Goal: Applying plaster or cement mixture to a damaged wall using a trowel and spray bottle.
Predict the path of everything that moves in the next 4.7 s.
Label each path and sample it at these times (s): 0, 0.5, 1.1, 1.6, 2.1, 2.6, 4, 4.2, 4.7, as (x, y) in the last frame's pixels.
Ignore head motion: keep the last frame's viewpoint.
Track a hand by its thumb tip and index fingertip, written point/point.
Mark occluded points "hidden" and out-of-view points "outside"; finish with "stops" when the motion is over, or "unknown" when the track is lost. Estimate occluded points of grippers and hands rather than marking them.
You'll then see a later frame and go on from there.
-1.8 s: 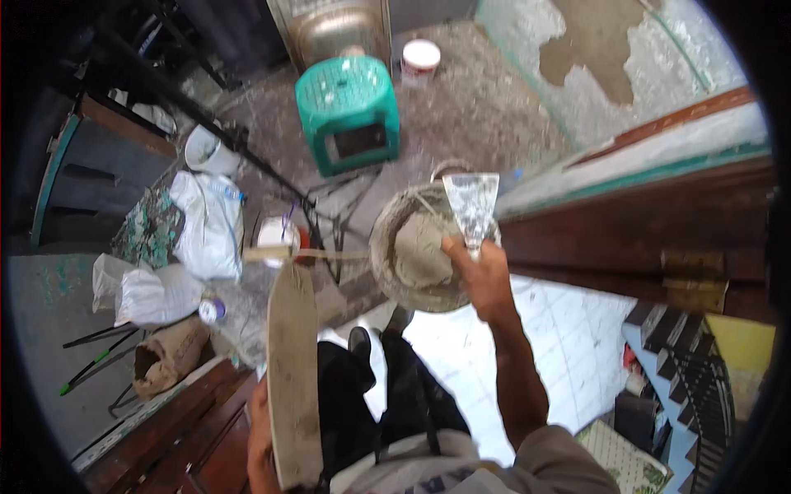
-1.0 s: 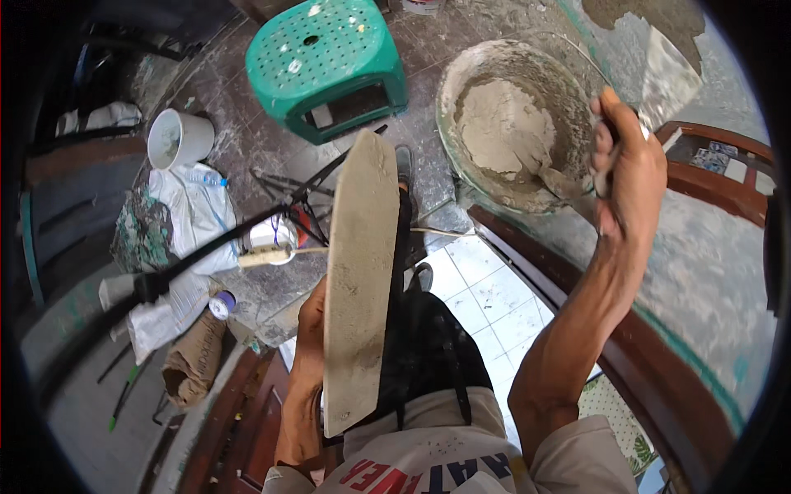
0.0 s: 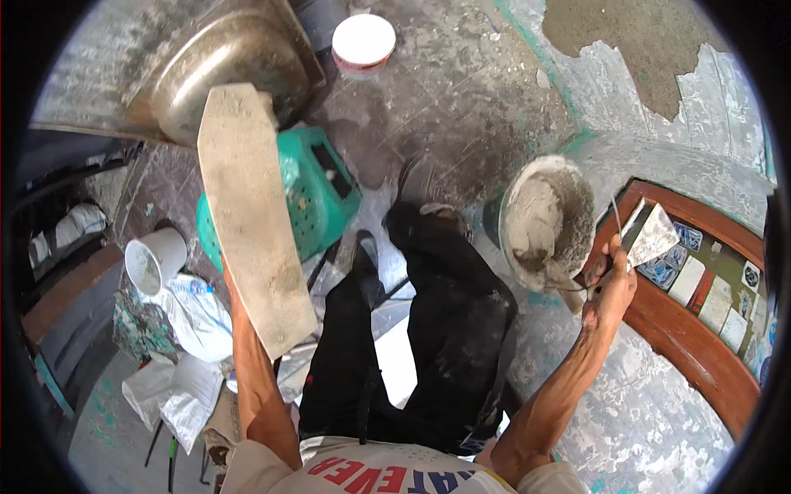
cement-caked bucket: (541, 222) (532, 196) (547, 133) (559, 123) (551, 124) stops
metal putty knife: (648, 242) (597, 219) (584, 159) (568, 141) (490, 96) (487, 173) hidden hidden hidden
wooden plastering float: (255, 220) (329, 120) outside (532, 8) (558, 33) (510, 121) (537, 169) stops
wooden-handled trowel: (560, 279) (560, 279) (560, 279) (560, 279) (560, 279) (560, 279) (560, 279) (532, 151) (559, 130)
left hand: (316, 264)/(324, 246) (357, 125)/(364, 120) (445, 40)/(446, 46) (476, 16)/(474, 25) (507, 23)/(501, 30) (483, 112)/(465, 117) outside (521, 15)/(512, 16) (545, 88)/(543, 84)
right hand: (620, 244)/(606, 246) (584, 205)/(575, 226) (578, 144)/(571, 157) (569, 127)/(563, 139) (485, 99)/(485, 108) (474, 162)/(467, 179) (557, 149)/(565, 150) (528, 146)/(530, 151) (555, 135)/(558, 138)

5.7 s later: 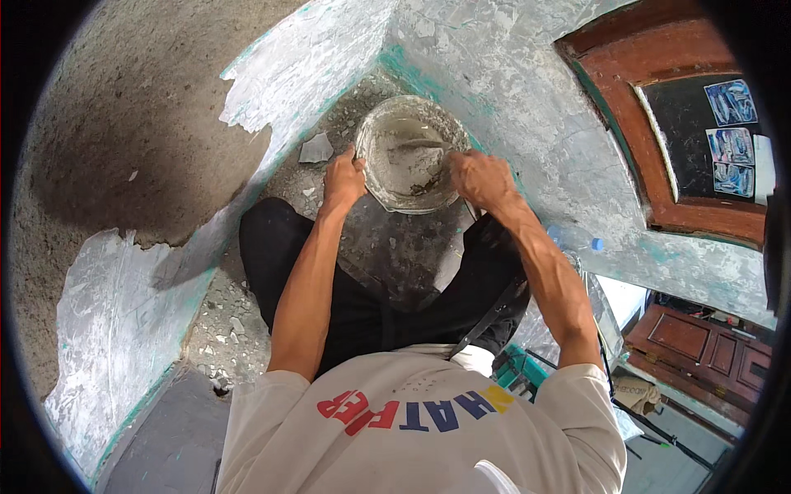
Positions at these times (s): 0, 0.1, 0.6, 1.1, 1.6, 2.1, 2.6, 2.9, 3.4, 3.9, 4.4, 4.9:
wooden-handled trowel: (433, 146) (438, 137) (422, 168) (420, 159) (428, 146) (430, 180) (442, 138) (422, 152) (428, 182) (454, 152) (422, 165) (438, 151)
left hand: (364, 163)/(353, 149) (364, 161)/(352, 146) (366, 159)/(356, 146) (366, 160)/(354, 146) (373, 159)/(360, 146) (365, 159)/(352, 147) (365, 172)/(352, 164) (376, 182)/(362, 174) stops
right hand: (459, 172)/(458, 168) (460, 163)/(461, 160) (446, 198)/(442, 186) (444, 184)/(443, 176) (441, 166)/(443, 165) (451, 207)/(454, 204) (462, 166)/(465, 165) (430, 181)/(430, 178) (456, 210)/(456, 210) (467, 172)/(469, 169) (442, 187)/(438, 180) (451, 172)/(449, 165)

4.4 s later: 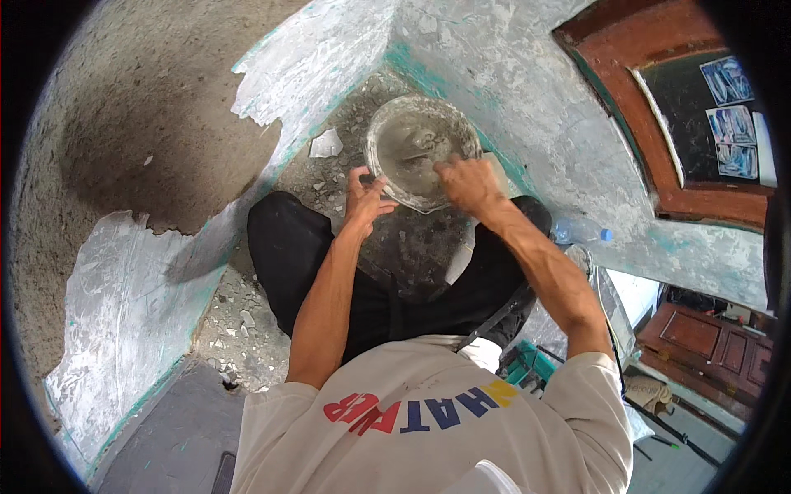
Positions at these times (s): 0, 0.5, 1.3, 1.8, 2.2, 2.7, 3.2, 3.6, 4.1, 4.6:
wooden-handled trowel: (428, 157) (444, 143) (432, 181) (446, 141) (422, 160) (441, 169) (424, 145) (440, 175) (445, 143) (427, 154)
right hand: (448, 178)/(444, 171) (457, 164)/(455, 157) (453, 205)/(451, 192) (465, 166)/(465, 158) (439, 185)/(437, 180) (465, 187)/(461, 178) (442, 166)/(442, 164) (467, 198)/(467, 191) (461, 164)/(462, 159) (437, 178)/(440, 175)

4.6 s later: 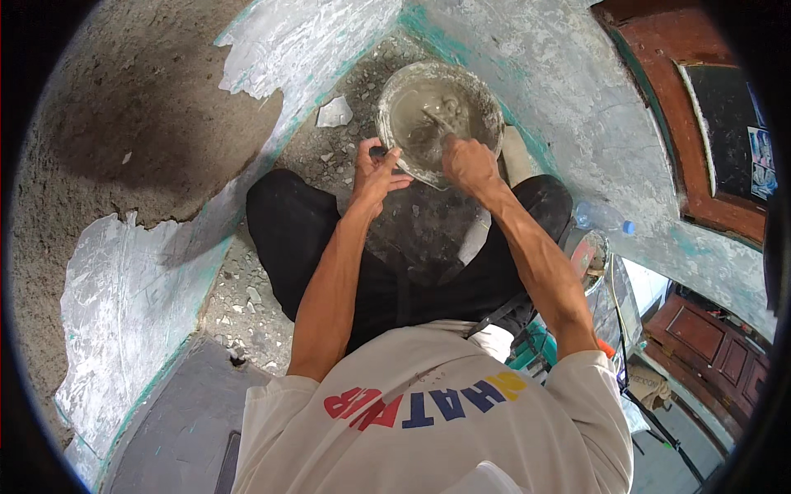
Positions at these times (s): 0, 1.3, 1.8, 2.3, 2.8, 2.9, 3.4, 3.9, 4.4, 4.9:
wooden-handled trowel: (440, 125) (453, 112) (446, 150) (443, 141) (451, 103) (440, 119) (453, 152) (464, 104) (441, 151) (446, 140)
right hand: (450, 151)/(454, 148) (464, 132)/(468, 129) (472, 176)/(475, 173) (457, 158)/(461, 155) (468, 127)/(471, 125) (455, 140)/(457, 136) (482, 171)/(483, 167) (484, 128)/(487, 123) (453, 172)/(454, 167) (464, 161)/(468, 161)

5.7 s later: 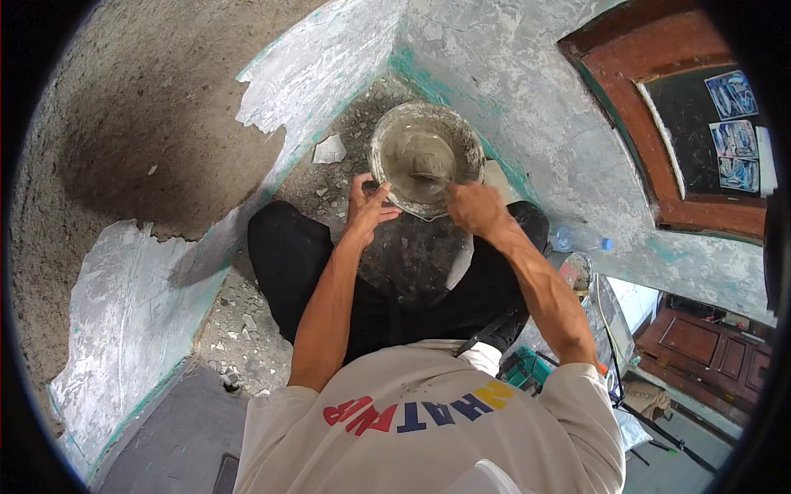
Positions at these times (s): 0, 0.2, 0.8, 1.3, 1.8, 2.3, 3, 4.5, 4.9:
cement-caked bucket: (426, 159) (429, 159) (428, 158) (429, 158) (426, 160) (424, 158) (412, 153) (389, 146) (426, 154)
wooden-handled trowel: (436, 180) (451, 156) (449, 161) (439, 189) (442, 144) (439, 183) (427, 170) hidden (442, 167)
left hand: (390, 183)/(376, 177) (392, 183)/(377, 176) (393, 182)/(377, 175) (392, 180)/(377, 175) (392, 182)/(377, 177) (390, 182)/(375, 177) (369, 179)/(354, 170) (356, 172)/(355, 163) (385, 178)/(365, 166)
right hand: (455, 200)/(454, 195) (475, 184)/(470, 172) (464, 186)/(466, 182) (462, 205)/(461, 193) (461, 166)/(462, 161) (458, 198)/(464, 197) (433, 190)/(432, 186) (398, 176)/(399, 173) (457, 182)/(455, 181)

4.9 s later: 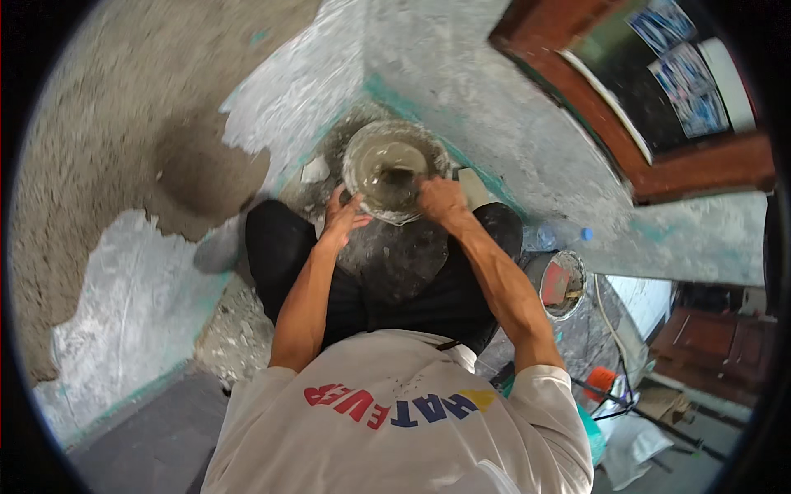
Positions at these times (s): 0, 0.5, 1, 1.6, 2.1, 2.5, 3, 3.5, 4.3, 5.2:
wooden-handled trowel: (410, 180) (397, 171) (405, 200) (416, 152) (401, 193) (413, 160) (406, 176) (391, 193) (410, 196) (395, 158)
right hand: (425, 192)/(426, 192) (415, 187)/(415, 179) (432, 218)/(433, 205) (436, 179)/(442, 172) (425, 213)/(426, 207) (428, 177)/(429, 174) (430, 197)/(431, 194) (410, 210)/(411, 206) (431, 215)/(432, 207) (412, 178)/(417, 177)

